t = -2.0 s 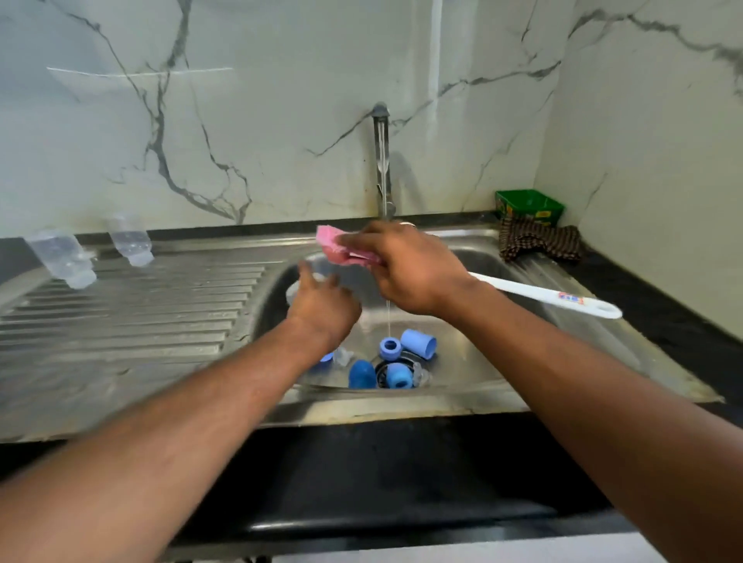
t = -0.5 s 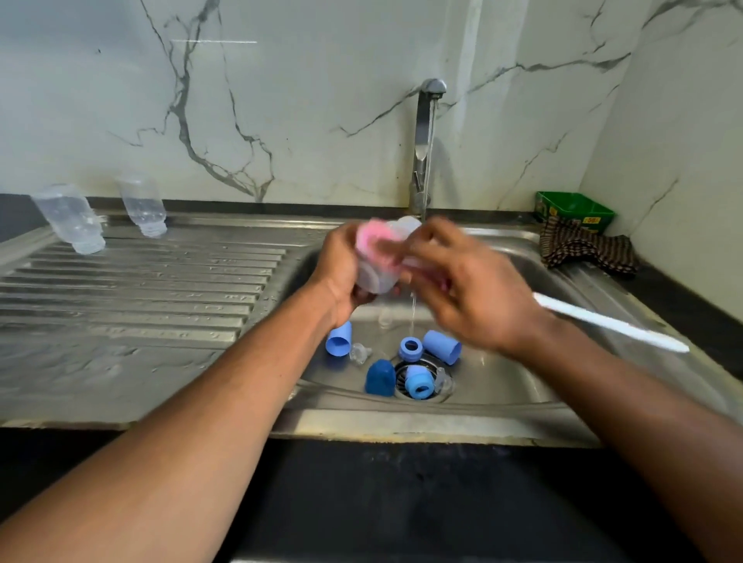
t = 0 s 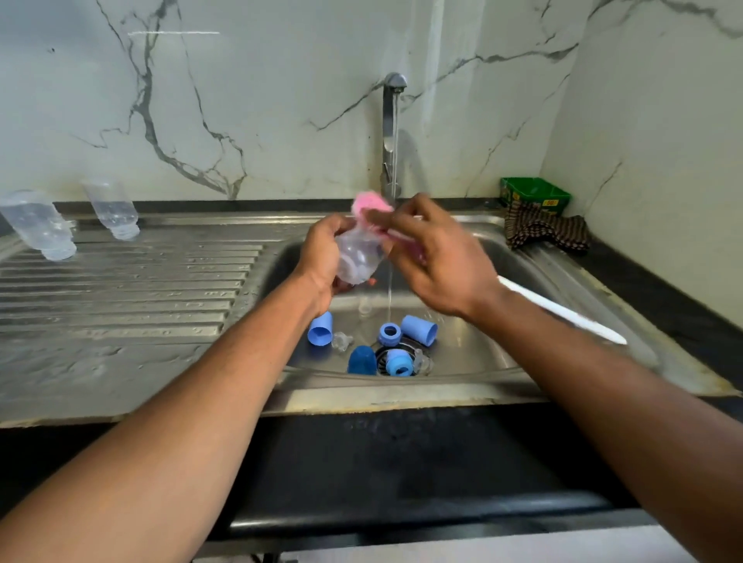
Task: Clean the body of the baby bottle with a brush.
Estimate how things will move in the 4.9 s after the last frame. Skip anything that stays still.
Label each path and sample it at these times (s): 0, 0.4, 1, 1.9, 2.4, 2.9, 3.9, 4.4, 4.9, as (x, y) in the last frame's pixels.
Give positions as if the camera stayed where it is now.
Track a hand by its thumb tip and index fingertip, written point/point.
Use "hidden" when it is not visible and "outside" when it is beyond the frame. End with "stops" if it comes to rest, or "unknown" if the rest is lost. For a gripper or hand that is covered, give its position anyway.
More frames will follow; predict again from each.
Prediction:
clear baby bottle with cartoon print: (360, 252) (352, 263) (356, 243) (359, 239) (367, 218) (375, 214) (361, 220) (363, 192) (358, 223)
bottle brush with pink sponge head and white handle: (376, 212) (352, 225) (366, 215) (378, 199) (353, 243) (348, 238) (383, 185) (345, 219) (384, 169)
left hand: (352, 218)/(378, 231) (350, 225)/(377, 237) (361, 192)/(382, 224) (352, 215)/(379, 238) (353, 207)/(380, 231) (357, 181)/(398, 222) (361, 181)/(385, 220) (346, 176)/(382, 215) (342, 188)/(374, 217)
right hand: (388, 241)/(367, 206) (370, 266)/(342, 233) (379, 257)/(359, 214) (392, 230)/(371, 198) (373, 271)/(339, 244) (369, 272)/(338, 240) (401, 217)/(384, 178) (366, 251)/(342, 216) (391, 211)/(373, 171)

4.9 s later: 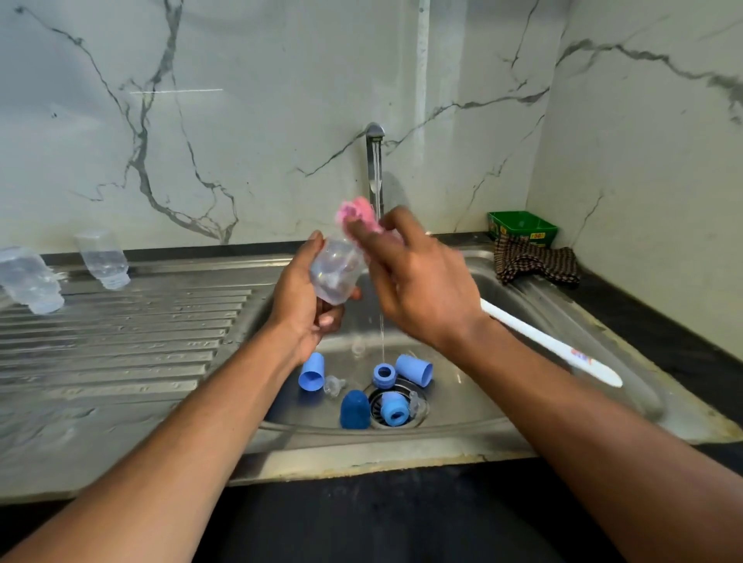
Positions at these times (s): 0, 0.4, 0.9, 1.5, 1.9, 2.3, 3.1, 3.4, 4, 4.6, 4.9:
clear baby bottle with cartoon print: (339, 268) (343, 253) (342, 267) (342, 259) (344, 267) (346, 262) (337, 261) (333, 276) (341, 274) (336, 250) (328, 268)
bottle brush with pink sponge head and white handle: (361, 216) (328, 283) (353, 244) (361, 230) (351, 258) (372, 224) (338, 263) (331, 255) (335, 272) (343, 262) (346, 270)
left hand: (322, 235)/(355, 261) (313, 241)/(355, 281) (327, 228)/(364, 273) (330, 232)/(356, 267) (333, 242)/(363, 280) (322, 231)/(367, 271) (327, 235)/(368, 270) (323, 244)/(363, 285) (330, 244)/(359, 288) (338, 239)/(364, 264) (323, 245)/(357, 266)
right hand: (370, 256)/(350, 218) (354, 310)/(316, 282) (368, 281)/(344, 247) (375, 265)/(350, 232) (371, 291)/(347, 260) (383, 254)/(368, 221) (365, 292)/(338, 262) (357, 292)/(329, 260) (357, 300)/(327, 272) (363, 294)/(337, 264) (366, 300)/(343, 268)

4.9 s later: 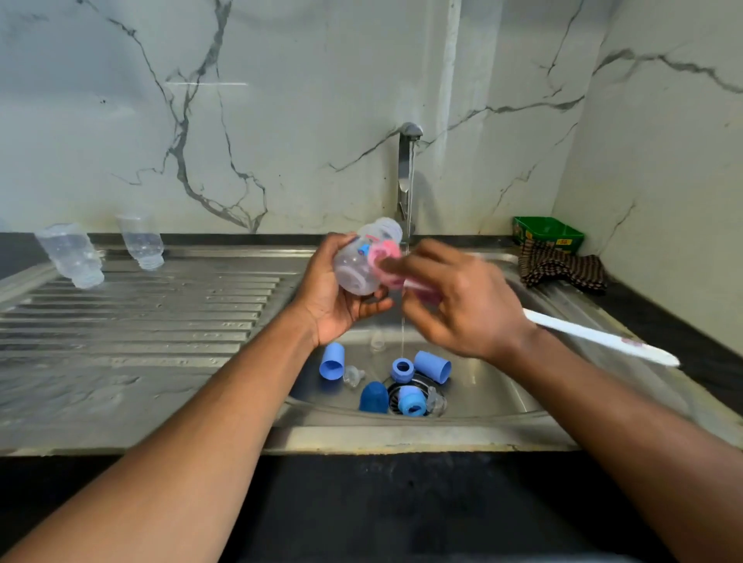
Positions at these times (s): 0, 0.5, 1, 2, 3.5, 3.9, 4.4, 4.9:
clear baby bottle with cartoon print: (365, 259) (379, 276) (376, 273) (364, 260) (386, 277) (369, 278) (391, 291) (397, 294)
bottle brush with pink sponge head and white handle: (387, 260) (397, 241) (380, 257) (405, 235) (404, 253) (382, 214) (416, 250) (416, 252)
left hand: (361, 236)/(392, 259) (381, 231)/(412, 273) (381, 244)/(405, 266) (360, 225)/(400, 249) (363, 250)/(397, 277) (385, 266)/(365, 256) (402, 248)/(401, 264) (398, 258)/(400, 272)
right hand: (405, 290)/(382, 259) (409, 274)/(388, 240) (396, 287)/(373, 253) (411, 266)/(395, 231) (412, 275)/(399, 245) (397, 236)/(380, 188) (417, 262)/(412, 236) (416, 255)/(408, 240)

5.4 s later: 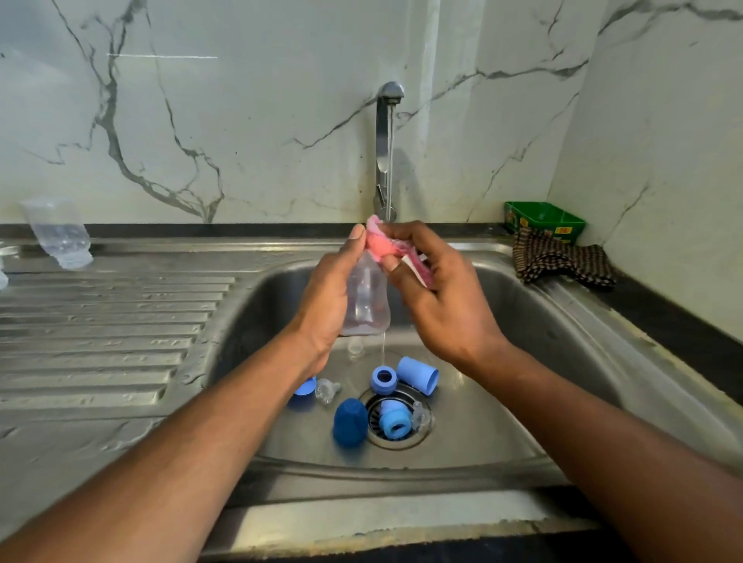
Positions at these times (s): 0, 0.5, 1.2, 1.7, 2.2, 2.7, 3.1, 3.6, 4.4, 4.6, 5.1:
clear baby bottle with cartoon print: (365, 296) (363, 291) (369, 288) (367, 265) (366, 263) (380, 255) (404, 259) (401, 274) (399, 265) (362, 266) (356, 302)
bottle brush with pink sponge head and white handle: (387, 244) (393, 246) (389, 238) (409, 237) (414, 214) (431, 211) (430, 236) (415, 236) (432, 236) (414, 237) (402, 287)
left hand: (365, 230)/(384, 249) (369, 245)/(376, 260) (359, 231)/(387, 260) (364, 229)/(377, 245) (384, 238)/(389, 244) (372, 228)/(390, 245) (405, 220)/(417, 247) (386, 236)/(408, 261) (394, 206)/(404, 245) (333, 218)/(369, 243) (376, 288)/(368, 306)
right hand: (389, 249)/(379, 228) (388, 257)/(387, 228) (392, 241)/(389, 228) (408, 240)/(403, 224) (416, 226)/(416, 208) (429, 214)/(432, 203) (430, 248)/(430, 228) (415, 245)/(412, 223) (424, 238)/(428, 230) (408, 248)/(416, 220) (414, 328)/(387, 258)

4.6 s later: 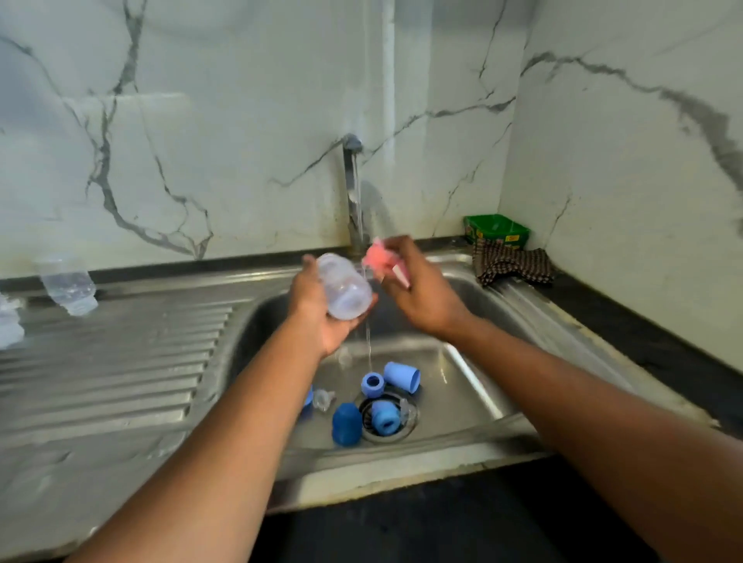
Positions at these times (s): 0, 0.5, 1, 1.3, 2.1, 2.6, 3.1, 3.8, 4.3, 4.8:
clear baby bottle with cartoon print: (344, 287) (341, 317) (353, 347) (341, 281) (312, 281) (316, 286) (310, 288) (307, 302) (307, 299) (314, 290)
bottle brush with pink sponge head and white handle: (383, 260) (378, 301) (381, 292) (397, 257) (363, 293) (361, 301) (348, 307) (330, 302) (332, 309) (322, 296)
left hand: (315, 250)/(347, 267) (357, 304)/(351, 320) (358, 365)/(358, 330) (338, 244)/(333, 259) (292, 243)/(288, 262) (302, 256)/(309, 268) (303, 258)/(304, 269) (298, 273)/(299, 287) (296, 267)/(295, 280) (302, 259)/(289, 272)
right hand: (379, 270)/(383, 245) (392, 334)/(364, 278) (395, 320)/(374, 272) (403, 286)/(409, 259) (370, 307)/(359, 283) (363, 313)/(372, 306) (343, 317)/(349, 314) (339, 308)/(342, 303) (355, 334)/(355, 308) (346, 312)/(358, 329)

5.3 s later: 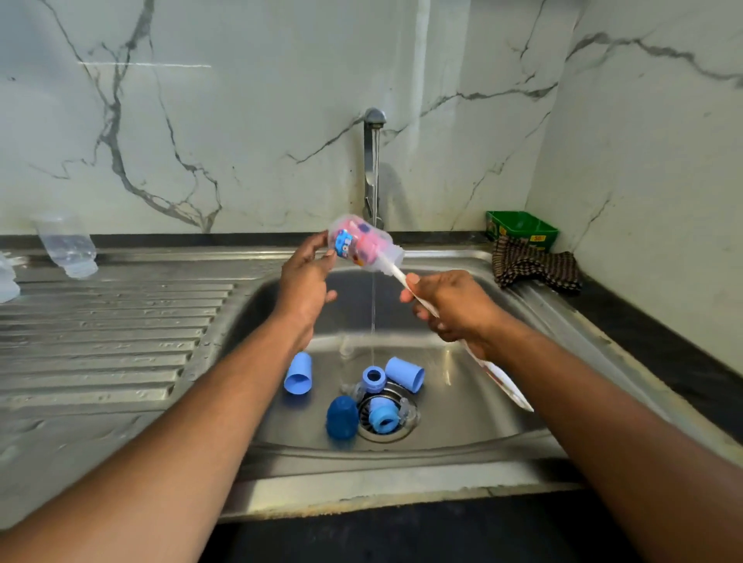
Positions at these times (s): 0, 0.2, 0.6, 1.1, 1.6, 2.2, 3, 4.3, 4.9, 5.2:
clear baby bottle with cartoon print: (363, 245) (361, 269) (372, 265) (374, 275) (365, 263) (361, 266) (355, 260) (368, 257) (359, 300) (362, 262)
bottle brush with pink sponge head and white handle: (367, 247) (362, 270) (374, 266) (381, 275) (368, 267) (361, 269) (359, 263) (367, 258) (356, 299) (363, 261)
left hand: (330, 251)/(334, 232) (339, 229)/(342, 248) (357, 245)/(361, 245) (375, 248)/(359, 260) (362, 245)/(343, 248) (361, 246)/(352, 236) (361, 247)/(344, 243) (361, 251)/(349, 254) (362, 262)/(355, 283) (358, 246)/(344, 254)
right hand: (409, 278)/(404, 302) (402, 302)/(409, 310) (402, 291)/(391, 310) (411, 300)/(423, 297) (400, 284)/(401, 299) (401, 286)/(399, 301) (392, 278)/(388, 298) (399, 286)/(391, 303) (381, 298)/(392, 308) (398, 283)/(397, 300)

